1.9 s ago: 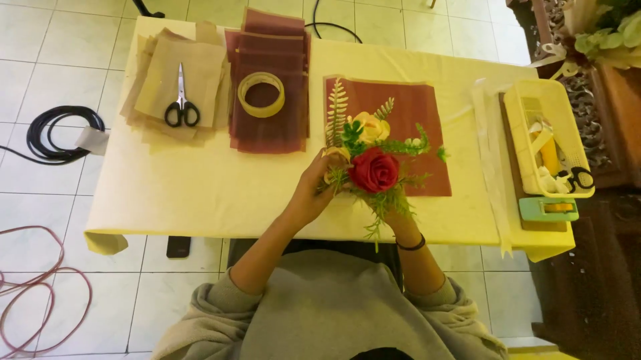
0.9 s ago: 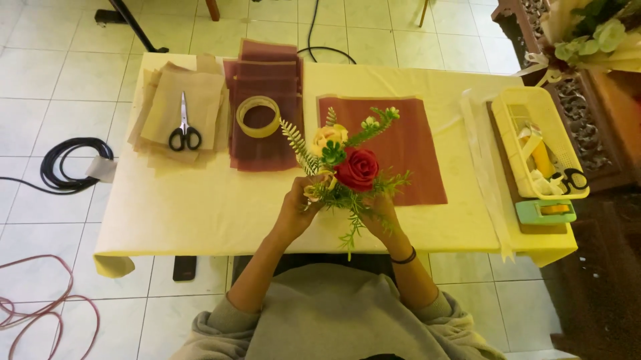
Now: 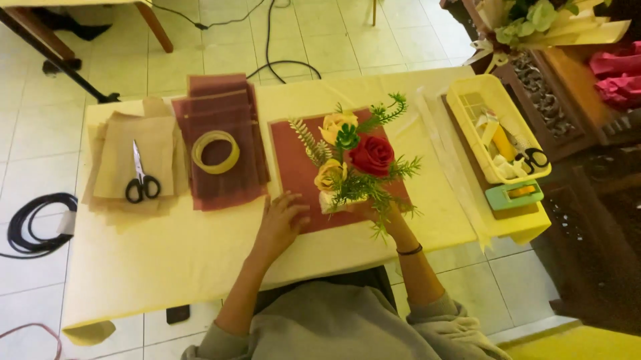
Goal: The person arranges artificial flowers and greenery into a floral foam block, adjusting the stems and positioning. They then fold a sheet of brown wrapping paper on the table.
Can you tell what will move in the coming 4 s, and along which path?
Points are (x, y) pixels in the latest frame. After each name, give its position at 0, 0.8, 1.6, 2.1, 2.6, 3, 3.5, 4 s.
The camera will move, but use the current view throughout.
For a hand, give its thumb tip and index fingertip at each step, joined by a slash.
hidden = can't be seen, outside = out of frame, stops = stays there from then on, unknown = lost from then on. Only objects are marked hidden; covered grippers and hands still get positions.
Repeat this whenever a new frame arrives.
white foam block with artificial flowers: (343, 198) (336, 213) (336, 216) (333, 206) (326, 165) (326, 164) (321, 170) (318, 165)
red artificial rose: (372, 156) (348, 147) (332, 135) (351, 102) (353, 97) (332, 98) (316, 82) (308, 77)
yellow rose stem with leafy sprigs: (340, 128) (312, 136) (298, 165) (318, 119) (316, 104) (294, 112) (285, 105) (286, 114)
bushy green foliage sprig: (376, 188) (363, 180) (375, 185) (369, 158) (358, 150) (346, 154) (339, 142) (341, 135)
left hand: (309, 221)/(309, 210) (329, 198)/(329, 182) (329, 210)/(322, 185) (328, 182)/(326, 169) (316, 152)/(312, 137) (310, 159)/(310, 146) (302, 160)/(301, 151) (305, 164)/(305, 156)
right hand: (371, 207)/(378, 186) (347, 226)/(359, 213) (346, 202)/(361, 218) (331, 189)/(341, 189) (335, 156)/(337, 154) (322, 171)/(320, 160) (326, 177)/(334, 151) (321, 165)/(329, 143)

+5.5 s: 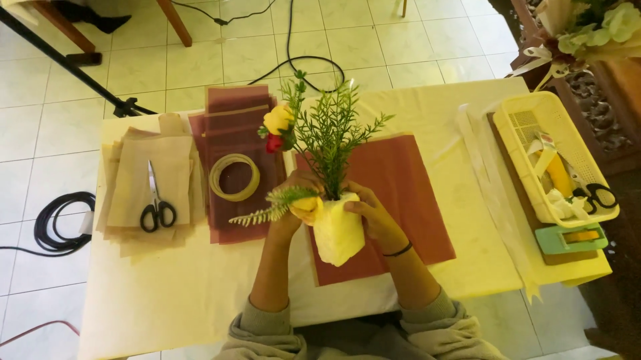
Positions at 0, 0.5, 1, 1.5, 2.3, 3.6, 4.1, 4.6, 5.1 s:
white foam block with artificial flowers: (339, 230) (348, 210) (343, 215) (345, 211) (353, 202) (343, 210) (349, 210) (352, 233) (348, 234)
red artificial rose: (274, 143) (336, 111) (330, 109) (362, 94) (349, 76) (368, 119) (372, 137) (384, 116) (381, 132)
yellow rose stem with leafy sprigs: (278, 119) (286, 114) (295, 108) (326, 87) (318, 84) (340, 145) (342, 148) (342, 108) (339, 112)
bushy green foliage sprig: (334, 135) (339, 133) (341, 137) (342, 143) (363, 138) (373, 205) (377, 192) (360, 144) (357, 141)
left hand: (323, 203)/(287, 156) (334, 181)/(334, 181) (321, 171)/(323, 170) (325, 167)/(323, 176) (347, 219)/(340, 205) (336, 214)/(339, 196) (340, 220)/(337, 202) (350, 221)/(344, 187) (348, 210)/(351, 201)
right hand: (339, 202)/(336, 194) (343, 193)/(352, 180) (344, 198)/(347, 187) (341, 197)/(352, 184) (355, 194)/(363, 180) (366, 162)/(364, 154) (368, 172)/(367, 167) (368, 163)/(384, 169) (369, 167)/(378, 169)

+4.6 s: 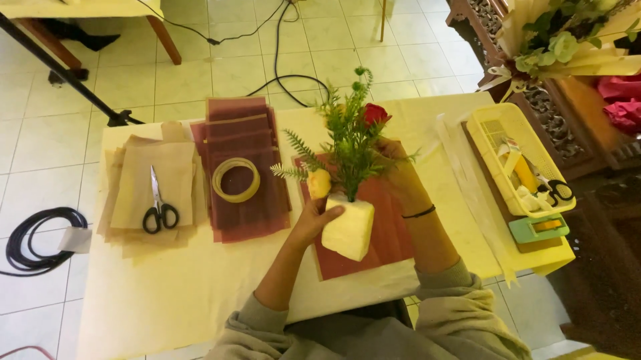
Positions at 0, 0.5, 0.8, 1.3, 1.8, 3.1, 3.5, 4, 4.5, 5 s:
red artificial rose: (375, 116) (372, 133) (369, 118) (342, 141) (384, 145) (384, 217) (367, 221) (387, 202) (378, 227) (390, 197)
yellow rose stem with leafy sprigs: (335, 113) (333, 116) (332, 118) (327, 114) (342, 129) (350, 127) (348, 128) (348, 125) (341, 121) (337, 118)
bushy green foliage sprig: (353, 145) (351, 141) (368, 155) (368, 148) (378, 171) (375, 145) (374, 146) (371, 136) (370, 137) (364, 135)
left hand: (345, 215)/(338, 186) (344, 202)/(346, 196) (350, 221)/(342, 193) (353, 215)/(341, 191) (351, 222)/(346, 202) (364, 222)/(354, 195) (365, 216)/(355, 191) (359, 219)/(350, 197) (360, 214)/(348, 194) (357, 216)/(346, 194)
right hand: (362, 157)/(376, 163) (361, 165)/(369, 167) (364, 180)/(371, 182) (366, 198)/(375, 193) (398, 221)/(414, 210) (368, 197)/(380, 195) (362, 220)/(369, 198) (375, 191)/(378, 183) (365, 208)/(369, 203) (367, 177)/(375, 190)

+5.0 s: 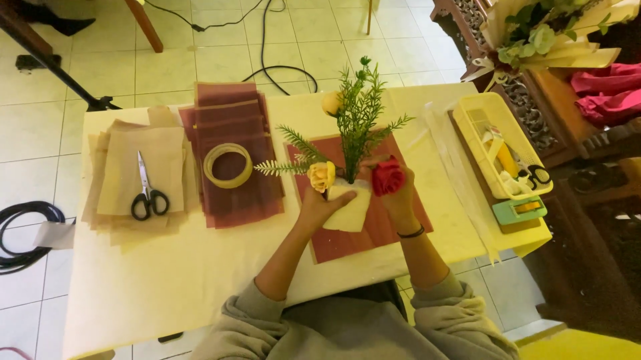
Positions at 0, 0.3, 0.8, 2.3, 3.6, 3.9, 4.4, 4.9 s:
red artificial rose: (388, 178) (390, 199) (401, 180) (393, 176) (391, 172) (392, 163) (402, 169) (403, 172)
yellow rose stem with leafy sprigs: (333, 103) (320, 115) (322, 108) (308, 105) (321, 116) (321, 119) (334, 115) (375, 87)
bushy green foliage sprig: (359, 120) (362, 129) (359, 121) (351, 120) (356, 113) (356, 104) (370, 93) (345, 120)
right hand: (366, 158)/(373, 171) (381, 176)/(384, 180) (390, 172)/(380, 163) (461, 214)/(456, 205) (378, 204)/(375, 198) (332, 156)/(337, 150) (327, 142)/(337, 140) (357, 122)/(358, 107)

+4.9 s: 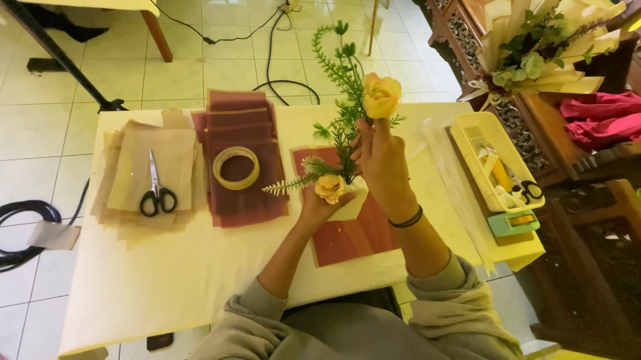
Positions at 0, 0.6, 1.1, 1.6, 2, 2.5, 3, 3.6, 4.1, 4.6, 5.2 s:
red artificial rose: (402, 181) (403, 184) (401, 178) (403, 186) (403, 181) (394, 169) (396, 177) (397, 181) (393, 178) (394, 187) (395, 199)
yellow rose stem with leafy sprigs: (380, 97) (366, 115) (360, 123) (344, 120) (336, 114) (341, 132) (337, 139) (339, 146) (340, 152) (336, 150) (340, 157)
bushy green foliage sprig: (348, 130) (383, 110) (375, 97) (379, 122) (373, 115) (366, 112) (366, 115) (369, 119) (370, 125) (369, 125) (378, 138)
left hand: (348, 202)/(340, 183) (346, 212)/(338, 185) (353, 205)/(345, 185) (358, 206)/(346, 181) (356, 204)/(345, 183) (347, 201)/(343, 175) (343, 204)/(347, 174) (357, 204)/(346, 172) (355, 207)/(343, 188) stops
right hand: (361, 129)/(363, 115) (351, 145)/(351, 135) (353, 163)/(349, 149) (342, 165)/(345, 159) (337, 160)/(344, 146) (338, 163)/(341, 166) (341, 164)/(342, 165) (341, 170)/(342, 169) (369, 171)/(384, 154) (365, 160)/(372, 159) (388, 172)/(377, 172)

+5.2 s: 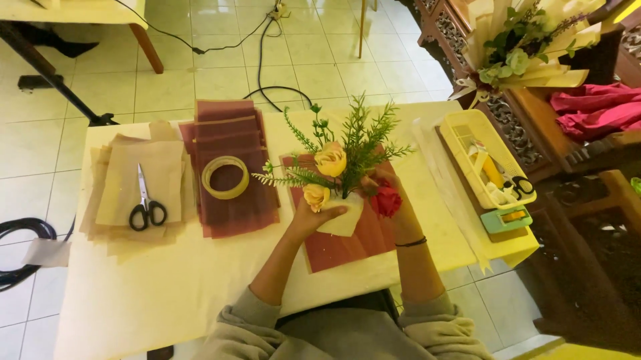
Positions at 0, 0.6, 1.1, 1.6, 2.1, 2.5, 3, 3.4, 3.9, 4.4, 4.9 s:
white foam block with artificial flowers: (340, 216) (340, 213) (340, 212) (337, 206) (339, 208) (338, 211) (340, 216) (336, 222) (298, 213) (298, 203) (322, 234)
red artificial rose: (387, 200) (381, 198) (382, 198) (382, 190) (383, 196) (381, 186) (387, 205) (391, 205) (333, 175) (332, 148) (367, 217)
yellow rose stem with leafy sprigs: (330, 160) (321, 156) (320, 160) (320, 158) (323, 163) (320, 146) (334, 162) (344, 155) (257, 138) (272, 130) (337, 169)
bushy green foliage sprig: (367, 140) (354, 135) (352, 139) (346, 125) (353, 128) (355, 125) (382, 120) (320, 143) (308, 152) (347, 150) (400, 148)
left hand: (344, 209)/(334, 190) (341, 211)/(329, 185) (341, 214)/(330, 184) (338, 210)/(327, 186) (343, 209)/(329, 193) (343, 210)/(329, 179) (340, 215)/(335, 194) (344, 217)/(340, 195) (297, 201)/(291, 170) (303, 195)/(292, 168) (334, 219)/(322, 205)
right hand: (378, 173)/(368, 174) (376, 176)/(368, 175) (369, 153)/(363, 150) (398, 149)/(378, 150) (355, 164)/(357, 168) (355, 157)/(349, 158) (356, 178)/(354, 168) (363, 179)/(362, 179) (313, 133)/(317, 139) (299, 149)/(303, 149) (391, 126)/(397, 127)

